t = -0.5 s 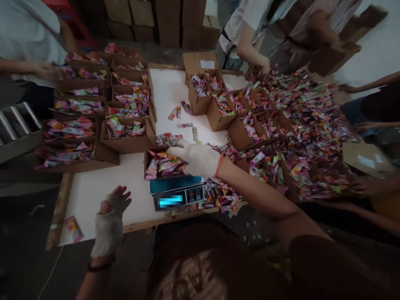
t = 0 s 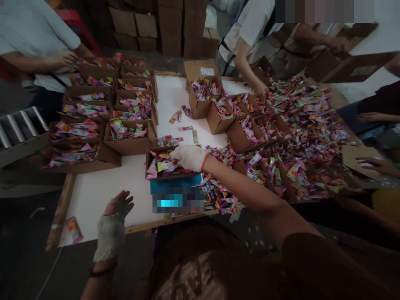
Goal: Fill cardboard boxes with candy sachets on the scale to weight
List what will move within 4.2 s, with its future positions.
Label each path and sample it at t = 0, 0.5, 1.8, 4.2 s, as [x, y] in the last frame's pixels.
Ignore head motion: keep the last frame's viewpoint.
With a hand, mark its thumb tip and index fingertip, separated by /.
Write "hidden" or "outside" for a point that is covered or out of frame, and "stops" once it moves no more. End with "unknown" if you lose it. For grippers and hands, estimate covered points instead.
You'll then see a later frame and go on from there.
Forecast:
left hand: [115, 195]/[123, 193] [128, 195]/[130, 194] [133, 200]/[131, 199] [115, 193]/[117, 193]
right hand: [178, 160]/[172, 161] [220, 179]/[218, 166] [216, 175]/[211, 173] [195, 156]/[189, 138]

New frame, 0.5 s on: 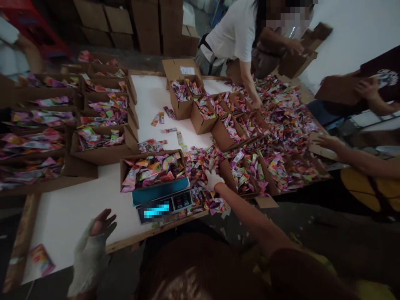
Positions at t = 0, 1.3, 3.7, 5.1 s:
left hand: [103, 214]/[107, 211] [109, 220]/[109, 217] [86, 214]/[91, 212] [104, 192]/[100, 184]
right hand: [207, 181]/[204, 167] [203, 177]/[198, 175] [177, 163]/[169, 144] [220, 165]/[217, 165]

